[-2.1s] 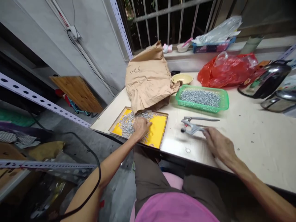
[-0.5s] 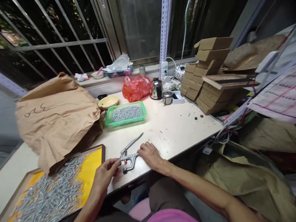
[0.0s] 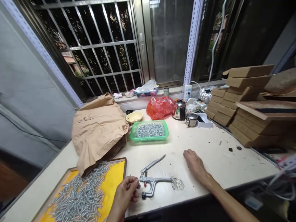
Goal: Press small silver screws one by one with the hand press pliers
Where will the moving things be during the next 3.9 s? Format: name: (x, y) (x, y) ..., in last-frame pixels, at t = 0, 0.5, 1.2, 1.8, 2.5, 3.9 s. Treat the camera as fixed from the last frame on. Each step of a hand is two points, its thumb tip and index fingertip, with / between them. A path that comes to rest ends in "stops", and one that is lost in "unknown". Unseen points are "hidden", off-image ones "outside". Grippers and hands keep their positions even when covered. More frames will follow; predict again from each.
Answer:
silver hand press pliers: (155, 179) (154, 180) (155, 180) (156, 182) (156, 187) (158, 187)
small silver screw: (139, 181) (141, 184) (148, 191) (148, 195) (152, 202) (152, 202)
left hand: (140, 181)/(139, 184) (143, 183)/(141, 184) (152, 186)/(146, 195) (153, 192)/(147, 199) (155, 201)/(149, 209) (156, 199)/(150, 210)
right hand: (188, 157)/(186, 161) (157, 163)/(158, 164) (168, 182)/(166, 184) (168, 183)/(167, 186) (170, 187)/(169, 190) (166, 192)/(165, 175)

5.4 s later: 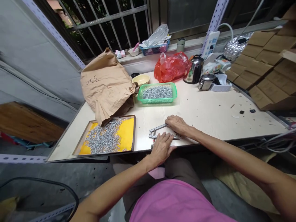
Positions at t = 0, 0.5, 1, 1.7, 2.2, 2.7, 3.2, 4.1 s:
silver hand press pliers: (160, 133) (158, 130) (154, 140) (158, 139) (158, 138) (158, 138) (158, 136) (154, 133)
small silver screw: hidden hidden hidden hidden hidden (119, 128) (153, 142) (148, 140)
left hand: (175, 146)/(174, 136) (182, 162)/(180, 149) (119, 137)/(120, 135) (115, 133)/(116, 132) (115, 132)/(117, 132) (120, 131)/(120, 132) (154, 140)/(151, 144) (150, 141)/(149, 143)
right hand: (168, 124)/(168, 124) (152, 143)/(154, 144) (144, 109)/(144, 109) (163, 140)/(163, 139) (162, 141)/(163, 140) (164, 140)/(163, 140) (167, 139)/(163, 139) (161, 135)/(159, 136)

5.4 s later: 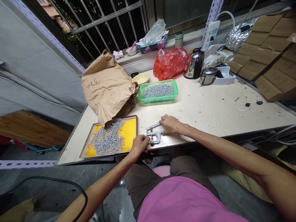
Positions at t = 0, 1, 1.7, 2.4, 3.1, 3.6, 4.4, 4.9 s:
silver hand press pliers: (156, 132) (162, 130) (163, 129) (164, 129) (156, 134) (158, 135) (159, 134) (160, 133)
small silver screw: (151, 141) hidden hidden hidden hidden (136, 136) hidden hidden
left hand: (150, 138)/(150, 142) (163, 133)/(162, 132) (163, 134)/(163, 129) (163, 134)/(163, 129) (179, 150)/(174, 137) (180, 153)/(174, 136) (117, 132)/(119, 133) (120, 133)/(122, 134)
right hand: (163, 134)/(162, 126) (165, 132)/(166, 129) (166, 135)/(163, 126) (167, 134)/(164, 127) (153, 136)/(154, 137) (139, 136)/(139, 137) (162, 130)/(161, 128) (166, 140)/(164, 135)

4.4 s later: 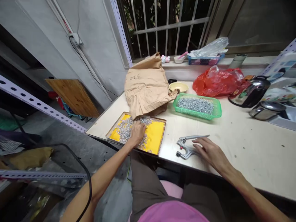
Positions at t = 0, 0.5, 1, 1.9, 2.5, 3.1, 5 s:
small silver screw: hidden hidden (171, 139) (182, 147) (180, 148) (180, 149) hidden
left hand: (145, 125)/(145, 127) (146, 127)/(147, 129) (169, 137)/(169, 138) (183, 145)/(180, 147) (184, 148)/(181, 150) (182, 150)/(181, 152) (150, 136)/(149, 127)
right hand: (196, 144)/(193, 141) (195, 157)/(192, 149) (196, 151)/(193, 148) (201, 153)/(194, 149) (204, 155)/(194, 148) (204, 154)/(194, 148) (198, 156)/(194, 146)

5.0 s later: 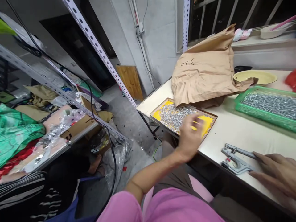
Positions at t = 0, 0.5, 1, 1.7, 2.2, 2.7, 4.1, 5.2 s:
silver hand press pliers: (240, 161) (244, 159) (249, 160) (270, 162) (257, 150) (245, 153) (244, 148) (246, 138)
left hand: (198, 119)/(198, 111) (256, 170)/(257, 165) (257, 172)/(256, 160) (257, 167)/(261, 158) (266, 172)/(275, 171) (237, 144)/(239, 140) (196, 113)/(196, 115) (220, 145)/(219, 146)

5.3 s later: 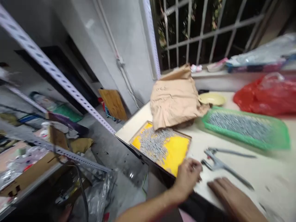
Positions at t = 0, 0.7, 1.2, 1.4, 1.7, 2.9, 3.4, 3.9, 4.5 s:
silver hand press pliers: (220, 162) (221, 152) (232, 171) (230, 171) (231, 169) (241, 172) (239, 172) (234, 170) (226, 172)
small silver screw: (200, 165) (207, 149) (218, 173) (216, 174) (215, 172) hidden hidden hidden hidden
left hand: (201, 168)/(201, 169) (212, 149)/(206, 149) (223, 171)/(216, 171) (221, 171)/(214, 173) (217, 173)/(212, 175) (236, 179)/(241, 165) (237, 176)/(236, 173) (227, 173)/(232, 169) (234, 189)/(239, 190)

